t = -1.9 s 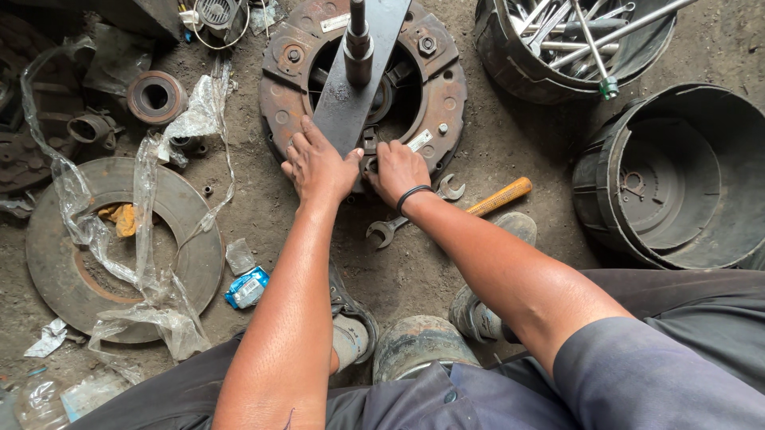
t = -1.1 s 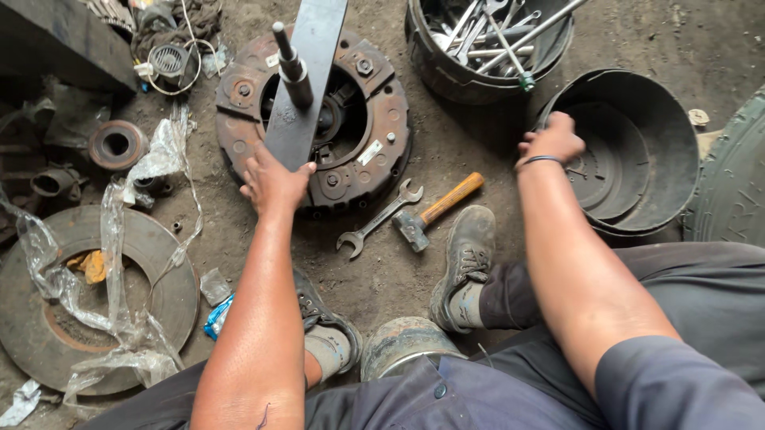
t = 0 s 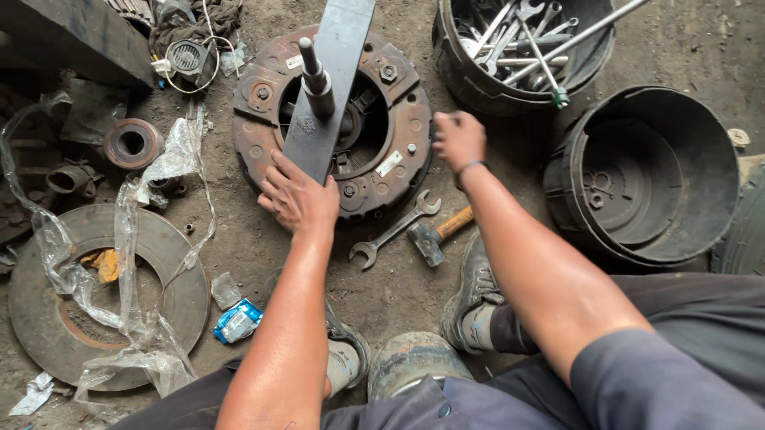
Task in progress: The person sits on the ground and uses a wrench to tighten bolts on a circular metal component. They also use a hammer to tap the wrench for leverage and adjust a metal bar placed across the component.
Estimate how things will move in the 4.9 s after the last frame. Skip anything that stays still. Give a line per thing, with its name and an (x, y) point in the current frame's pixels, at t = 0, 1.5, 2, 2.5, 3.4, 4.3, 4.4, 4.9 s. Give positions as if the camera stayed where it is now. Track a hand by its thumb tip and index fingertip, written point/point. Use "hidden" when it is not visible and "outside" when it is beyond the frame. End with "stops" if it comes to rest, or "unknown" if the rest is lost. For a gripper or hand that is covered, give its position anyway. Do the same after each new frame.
flat steel bar with threaded spindle: (325, 90) (309, 91) (335, 94) (334, 100) stops
large double open-end wrench: (396, 229) (396, 229) (396, 229) (396, 229) (417, 218) (398, 237) (395, 235) (391, 232)
left hand: (330, 178)/(269, 152) (259, 165)/(250, 89) (254, 122)/(235, 54) (311, 185)/(284, 178) (341, 182)/(328, 173) (395, 205)/(400, 209) (394, 205)/(400, 212) (396, 210)/(401, 216)
right hand: (440, 114)/(443, 121) (360, 58)/(371, 49) (434, 111)/(454, 98) (427, 215)/(422, 203) (443, 216)/(441, 210) (388, 264)/(394, 270) (380, 259)/(386, 268) (378, 251)/(381, 252)

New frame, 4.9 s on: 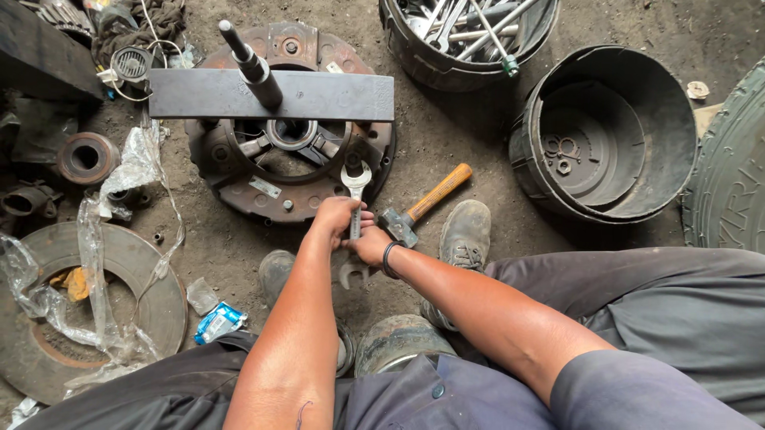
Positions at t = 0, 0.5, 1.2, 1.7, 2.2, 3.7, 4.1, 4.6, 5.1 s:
wooden-handled hammer: (424, 205) (424, 205) (424, 205) (424, 205) (424, 205) (430, 215) (372, 341) (369, 333) (383, 342)
left hand: (357, 202)/(364, 207) (366, 198)/(363, 206) (358, 193)/(360, 200) (356, 195)/(359, 203) (358, 190)/(357, 205) (354, 189)/(358, 203) (355, 187)/(356, 199) stops
right hand: (345, 246)/(349, 246) (364, 243)/(362, 243) (359, 234)/(360, 236) (356, 236)/(355, 233) (352, 231)/(353, 233) (441, 227)/(446, 223) (346, 344)/(362, 343) (338, 335)/(346, 344) (348, 345)/(365, 350)

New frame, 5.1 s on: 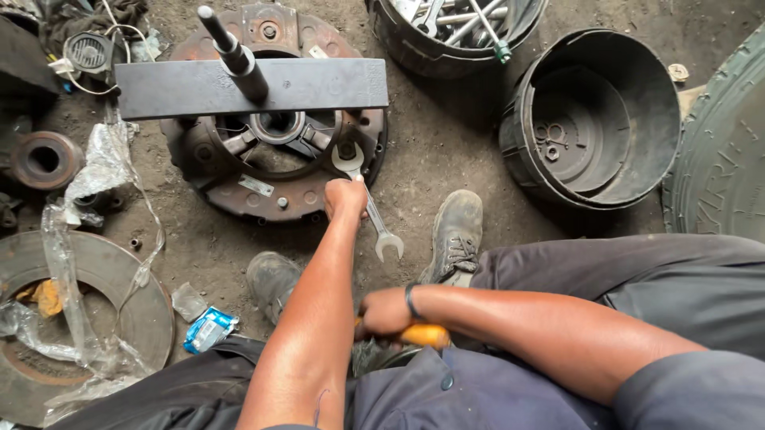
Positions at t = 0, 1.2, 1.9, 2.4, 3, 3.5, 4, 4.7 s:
large double open-end wrench: (369, 204) (382, 186) (394, 182) (398, 198) (338, 210) (338, 201) (405, 171) (357, 204)
wooden-handled hammer: (390, 327) (434, 253) (465, 179) (466, 165) stops
left hand: (359, 174)/(360, 190) (361, 163)/(372, 175) (370, 162)/(378, 169) (390, 177)/(392, 185) (313, 191)/(280, 178) (324, 188)/(275, 175) (329, 192)/(278, 174) (330, 183)/(276, 174)
right hand: (355, 332)/(372, 336) (423, 268)/(428, 255) (472, 190)/(475, 182) (385, 200)/(389, 181) (329, 184)/(328, 194) (329, 181)/(328, 192) (379, 174)/(390, 169) (342, 185)/(346, 193)

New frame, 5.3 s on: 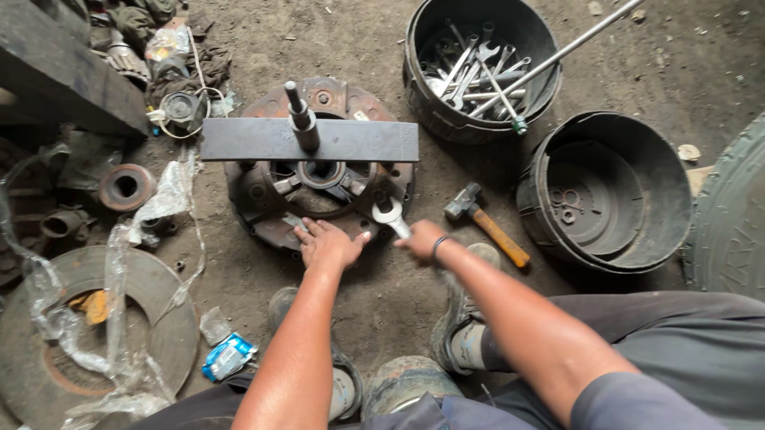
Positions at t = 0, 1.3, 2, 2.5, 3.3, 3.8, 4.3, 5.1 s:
large double open-end wrench: (421, 244) (441, 213) (396, 252) (431, 210) (407, 235) (428, 237) (430, 200) (394, 255)
left hand: (368, 236)/(315, 219) (370, 245)/(317, 218) (366, 249)/(311, 215) stops
right hand: (395, 244)/(406, 247) (434, 218)/(436, 220) (377, 235)/(385, 244) (410, 216)/(417, 209) (384, 231)/(394, 227) (400, 240)/(405, 235) (414, 210)/(416, 198) (375, 240)/(381, 241)

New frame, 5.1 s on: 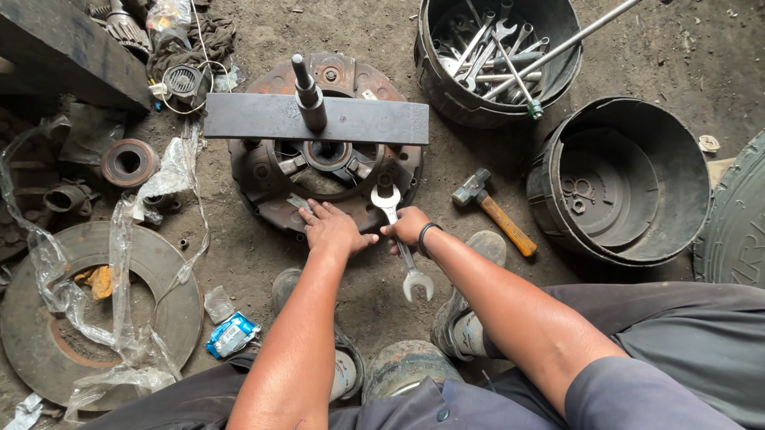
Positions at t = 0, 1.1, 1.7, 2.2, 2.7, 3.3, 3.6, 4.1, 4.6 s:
large double open-end wrench: (402, 244) (439, 207) (403, 235) (448, 188) (401, 235) (418, 234) (410, 230) (420, 226) (438, 237)
right hand: (383, 228)/(389, 229) (416, 207)/(419, 201) (385, 221)/(393, 228) (432, 198)/(430, 187) (383, 223)/(392, 226) (399, 225)/(402, 226) (388, 223)/(392, 224) (403, 225)/(412, 221) (432, 242)/(424, 236)

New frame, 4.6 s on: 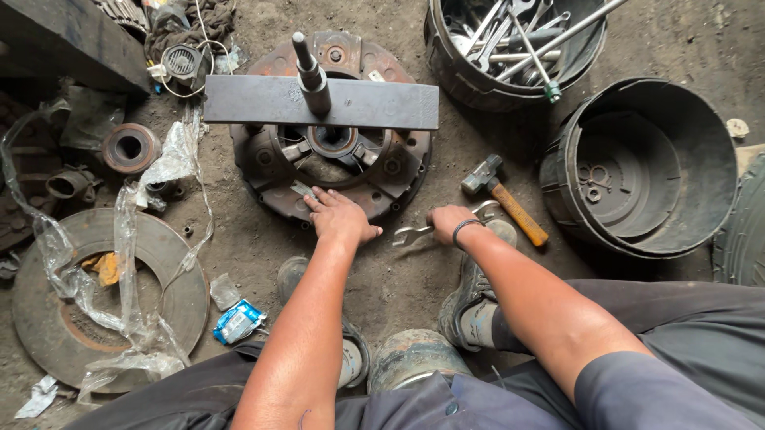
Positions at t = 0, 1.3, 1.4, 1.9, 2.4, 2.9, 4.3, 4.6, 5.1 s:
large double open-end wrench: (446, 225) (429, 222) (429, 222) (429, 222) (429, 222) (429, 222) (442, 235) (478, 212) (505, 108)
small steel hex nut: (392, 166) (386, 167) (386, 166) (386, 167) (427, 208) (499, 162) (603, 180) stops
left hand: (378, 232)/(326, 189) (377, 235)/(323, 192) (377, 235)/(323, 192) (377, 236)/(324, 192) (378, 235)/(323, 192) (379, 232)/(322, 191) (363, 234)/(327, 191) (363, 233)/(329, 191) (359, 225)/(330, 193)
right hand: (439, 229)/(431, 224) (381, 178)/(396, 162) (380, 176)/(399, 166) (385, 181)/(391, 161) (424, 203)/(424, 196) (492, 158)/(493, 160) (434, 236)/(431, 234) (468, 215)/(466, 208) (503, 100)/(497, 96)

